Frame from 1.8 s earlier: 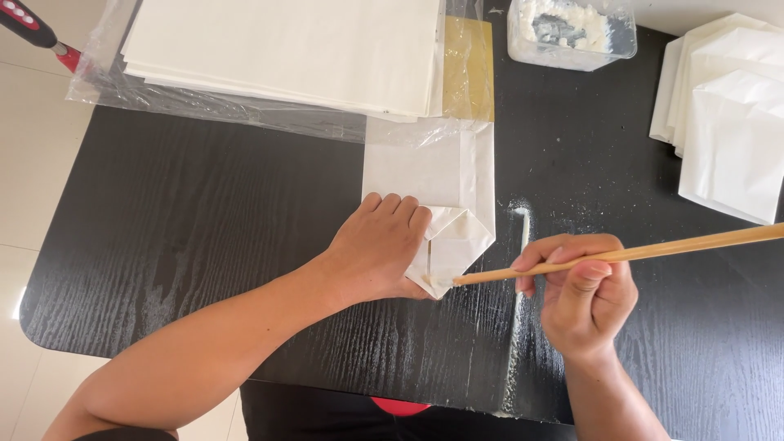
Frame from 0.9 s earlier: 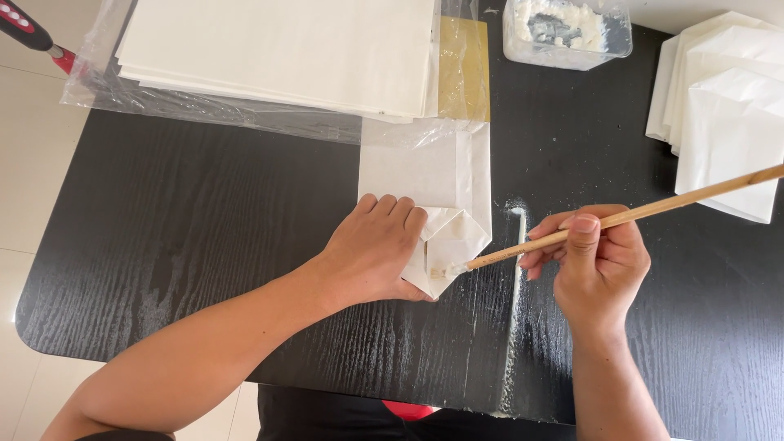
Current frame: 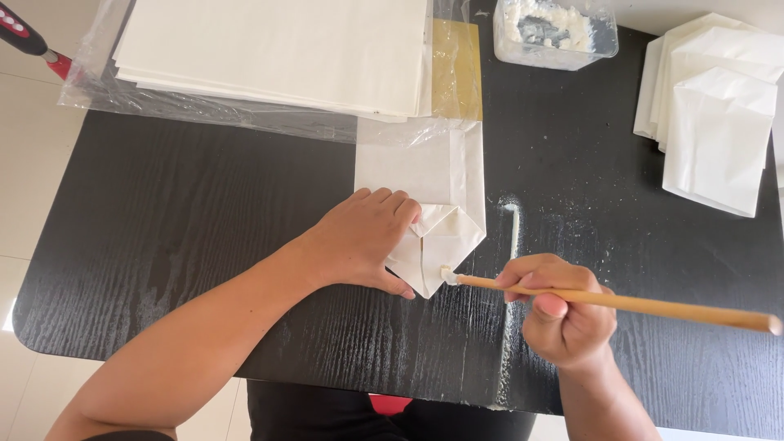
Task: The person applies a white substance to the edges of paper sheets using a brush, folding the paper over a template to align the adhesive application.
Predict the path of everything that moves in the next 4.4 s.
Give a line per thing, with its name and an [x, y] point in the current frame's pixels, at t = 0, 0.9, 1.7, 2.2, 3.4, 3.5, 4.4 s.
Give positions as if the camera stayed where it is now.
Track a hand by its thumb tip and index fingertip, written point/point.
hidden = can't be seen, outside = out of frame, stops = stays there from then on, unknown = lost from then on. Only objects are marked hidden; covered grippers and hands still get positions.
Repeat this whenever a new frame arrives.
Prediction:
wooden glue brush: [606, 300] [600, 291] [600, 278] [605, 274] [595, 260] [594, 263] [580, 266]
left hand: [407, 303]/[409, 228] [408, 303]/[407, 228] [409, 298]/[408, 226] [408, 304]/[408, 228] [397, 324]/[414, 217] [411, 254]/[408, 214] [399, 230]/[390, 210]
right hand: [550, 306]/[531, 284] [556, 298]/[529, 281] [571, 288]/[525, 285] [610, 282]/[564, 264] [631, 263]/[582, 260] [585, 267]/[562, 264] [541, 267]/[520, 267]

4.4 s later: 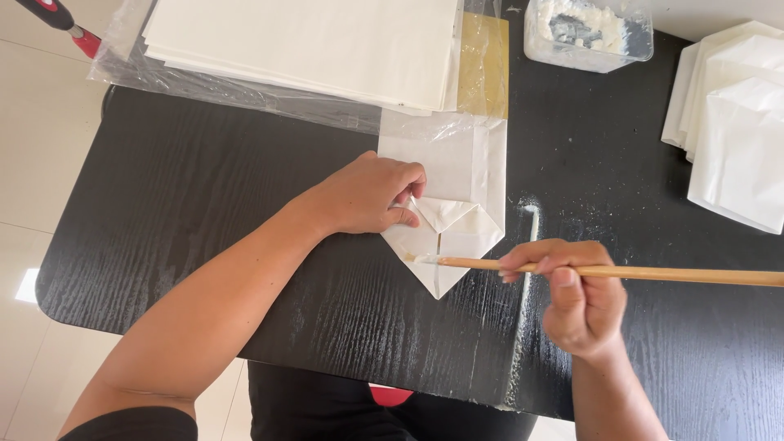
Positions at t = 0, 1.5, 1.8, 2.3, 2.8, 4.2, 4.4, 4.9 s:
wooden glue brush: [606, 271] [612, 262] [615, 271] [617, 272] [614, 273] [621, 273] [625, 263] [632, 265]
left hand: [417, 225]/[410, 204] [417, 200]/[407, 202] stops
right hand: [566, 269]/[543, 269] [578, 268]/[556, 277] [624, 271]/[594, 272] [628, 271]/[594, 279] [556, 276]/[502, 268] [546, 275]/[524, 275] [560, 273]/[535, 281] [586, 269]/[553, 279]

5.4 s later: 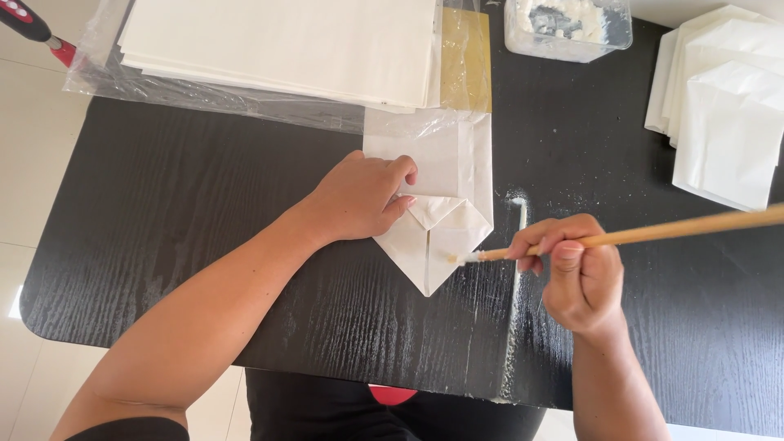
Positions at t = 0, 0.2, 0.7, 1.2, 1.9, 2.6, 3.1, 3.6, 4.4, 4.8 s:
wooden glue brush: [619, 238] [628, 234] [648, 220] [701, 202] [639, 52] [623, 64] stops
folded white paper bag: [431, 189] [430, 189] [431, 190] [423, 229] [421, 240] [416, 239] [417, 245] [422, 271] [408, 339] [409, 329]
yellow cardboard template: [466, 61] [466, 61] [466, 61] [448, 121] [439, 123] [433, 126] [433, 126] [437, 153] [427, 209] [429, 201]
left hand: [406, 199]/[408, 187] [406, 199]/[407, 187] [405, 199]/[406, 188] [402, 240]/[390, 237] [391, 246]/[383, 245] [384, 250]/[386, 249] [392, 260]/[379, 257] [414, 394]/[391, 274] [390, 416]/[377, 337] [394, 379]/[379, 322]
right hand: [573, 242]/[542, 256] [586, 242]/[553, 255] [582, 231]/[551, 247] [716, 191]/[675, 180] [607, 47]/[614, 41] [501, 313]/[517, 267] [448, 297]/[430, 255] [457, 332]/[438, 283] outside/[426, 366] [400, 422]/[437, 351]

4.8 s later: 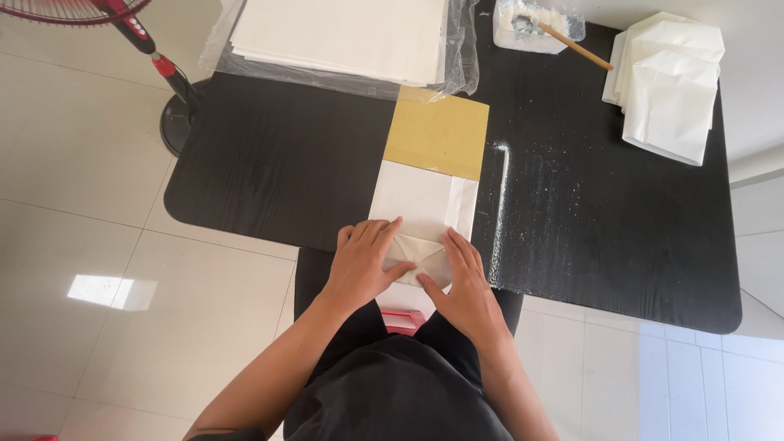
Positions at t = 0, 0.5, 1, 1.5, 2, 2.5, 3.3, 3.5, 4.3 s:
folded white paper bag: [423, 223] [425, 202] [417, 217] [418, 237] [424, 242] [392, 277] [359, 230] [391, 247] [421, 207]
yellow cardboard template: [437, 135] [440, 122] [441, 127] [431, 143] [453, 130] [411, 207] [462, 210] [497, 242] [566, 234]
left hand: [411, 265]/[401, 221] [410, 255]/[408, 246] [413, 289]/[417, 259] [404, 301]/[411, 277] [399, 303]/[409, 282] [385, 296]/[368, 299] [360, 251]/[355, 243] [386, 265]/[384, 255] [366, 216]/[365, 219]
right hand: [416, 278]/[442, 239] [420, 263]/[428, 249] [433, 225]/[446, 201] [451, 158]/[482, 143] [498, 154]/[505, 147] [441, 215]/[460, 186] [520, 191]/[525, 202] [559, 236]/[559, 247] [629, 236]/[624, 258]

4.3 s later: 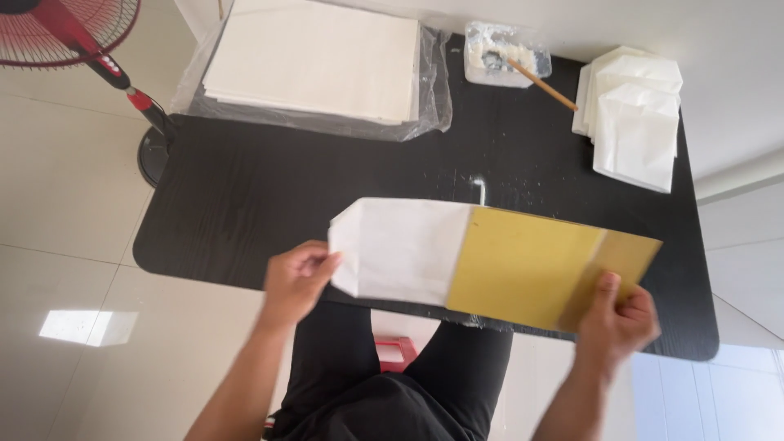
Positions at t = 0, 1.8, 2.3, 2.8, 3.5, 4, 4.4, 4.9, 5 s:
folded white paper bag: [398, 250] [647, 160] stops
yellow cardboard template: [545, 269] hidden [419, 228] [409, 244] [398, 250] [413, 196] stops
right hand: [606, 272]/[602, 295] [699, 142]/[699, 147] [595, 211]/[593, 210] [437, 273]/[459, 249] [415, 278]/[427, 244] [409, 278]/[426, 248] [414, 276]/[417, 257] [414, 280]/[417, 262] [407, 279]/[416, 264]

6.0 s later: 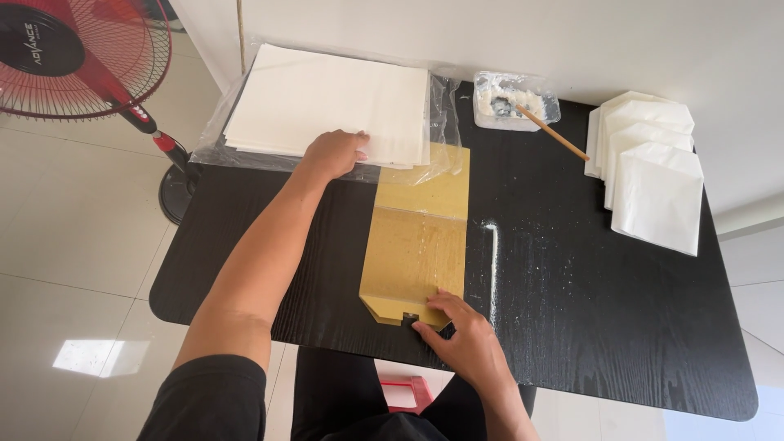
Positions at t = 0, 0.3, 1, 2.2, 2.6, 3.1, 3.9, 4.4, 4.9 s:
left hand: [357, 153]/[365, 138] [371, 161]/[357, 152] [377, 159]/[359, 151] [378, 158]/[367, 140] [422, 170]/[401, 166] [408, 153]/[420, 134] [412, 159]/[416, 133] [409, 146]/[415, 122] [417, 143]/[401, 105]

